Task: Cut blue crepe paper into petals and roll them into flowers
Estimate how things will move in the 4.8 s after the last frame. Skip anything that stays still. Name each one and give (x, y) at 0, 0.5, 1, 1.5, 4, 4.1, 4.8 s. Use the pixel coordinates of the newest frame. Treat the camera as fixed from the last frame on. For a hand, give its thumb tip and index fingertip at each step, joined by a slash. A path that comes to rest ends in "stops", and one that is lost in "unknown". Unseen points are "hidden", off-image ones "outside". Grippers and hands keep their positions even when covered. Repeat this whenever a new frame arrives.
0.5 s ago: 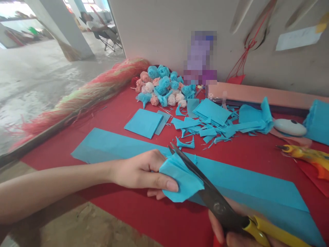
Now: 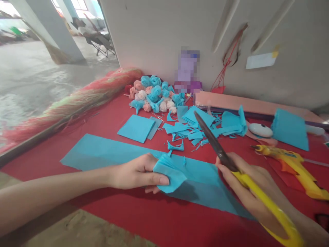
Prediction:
scissors with red and yellow handles: (232, 168) (223, 162) (250, 172) stops
stack of blue crepe paper petals: (170, 174) (181, 186) (219, 162) (214, 181) (228, 194) (231, 194) (234, 200)
left hand: (172, 184)/(151, 193) (193, 202)/(171, 196) (232, 184)/(236, 168) (239, 197)/(241, 191) (236, 223)/(227, 221) unknown
right hand: (218, 163)/(215, 164) (213, 192)/(207, 171) (230, 176)/(234, 186) (225, 191)/(218, 203) (227, 195)/(217, 207) (229, 195)/(219, 210) (226, 196)/(215, 208)

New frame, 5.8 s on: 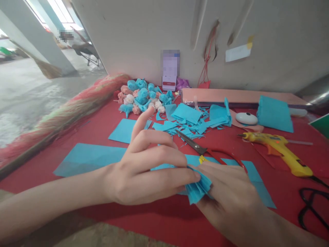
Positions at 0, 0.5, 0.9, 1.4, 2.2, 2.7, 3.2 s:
stack of blue crepe paper petals: (196, 185) (194, 187) (196, 185) (196, 186) (196, 188) (196, 193) (197, 194)
left hand: (185, 174)/(190, 178) (183, 171)/(185, 185) (179, 172)/(192, 178) (181, 172)/(192, 180) (186, 181)/(186, 190) unknown
right hand: (191, 180)/(182, 173) (189, 179)/(188, 191) (194, 180)/(189, 191) (196, 180)/(187, 188) (190, 181)/(183, 190) (191, 181)/(182, 188) (196, 182)/(186, 191)

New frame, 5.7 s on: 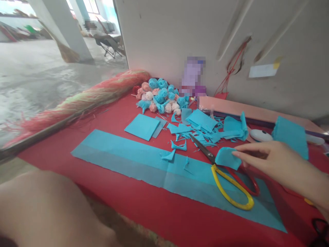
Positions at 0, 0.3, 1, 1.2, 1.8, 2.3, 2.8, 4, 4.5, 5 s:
stack of blue crepe paper petals: (228, 158) (226, 159) (251, 143) (292, 143) (245, 177) (241, 177) (236, 176) (261, 121) (245, 126) (243, 127)
right hand: (233, 154)/(232, 156) (232, 156)/(232, 158) (272, 140)/(264, 145) (324, 137)/(309, 142) (262, 180)/(253, 185) (251, 171)/(246, 174) (244, 166)/(240, 166) (274, 116)/(273, 117) (251, 121)/(252, 122) (248, 123)/(249, 124)

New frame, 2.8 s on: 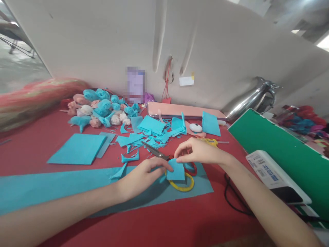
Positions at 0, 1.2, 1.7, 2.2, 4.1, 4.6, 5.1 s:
stack of blue crepe paper petals: (176, 170) (195, 118) (187, 124) (186, 124) hidden (174, 126) (174, 126)
folded blue crepe paper rectangle: (152, 125) (152, 125) (152, 125) (152, 125) (146, 139) (148, 184) (141, 168)
left hand: (165, 168)/(173, 172) (182, 129)/(182, 124) (178, 126)/(176, 121) (179, 127)/(178, 122) (114, 167)/(124, 154) (135, 168)/(140, 151) (137, 161)/(137, 166)
right hand: (176, 161)/(175, 161) (197, 114)/(197, 115) (186, 120)/(188, 120) (185, 122)/(187, 122) (149, 127)/(149, 130) (149, 159)/(146, 160) (144, 172)/(146, 168)

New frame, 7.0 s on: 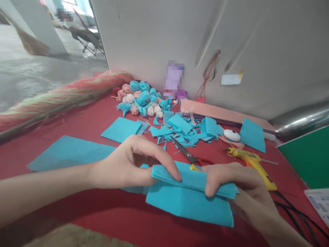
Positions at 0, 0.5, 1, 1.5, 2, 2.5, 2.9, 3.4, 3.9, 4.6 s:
folded blue crepe paper rectangle: (191, 194) (189, 196) (184, 188) (186, 195) (185, 188) (184, 174) (191, 170) (163, 213) (187, 186) (176, 193)
left hand: (180, 179)/(183, 182) (165, 186)/(184, 210) (152, 177)/(173, 207) (160, 183)/(176, 207) (161, 180)/(178, 204) (161, 172)/(182, 186) (157, 163)/(148, 179) (184, 211)/(154, 226) (183, 191)/(183, 221) (179, 183)/(190, 194)
right hand: (212, 185)/(206, 202) (219, 188)/(207, 209) (218, 190)/(208, 208) (201, 185)/(197, 213) (201, 184)/(193, 207) (200, 164)/(195, 164) (203, 165)/(203, 166) (177, 197)/(176, 202) (192, 164)/(192, 171) (182, 172)/(184, 180)

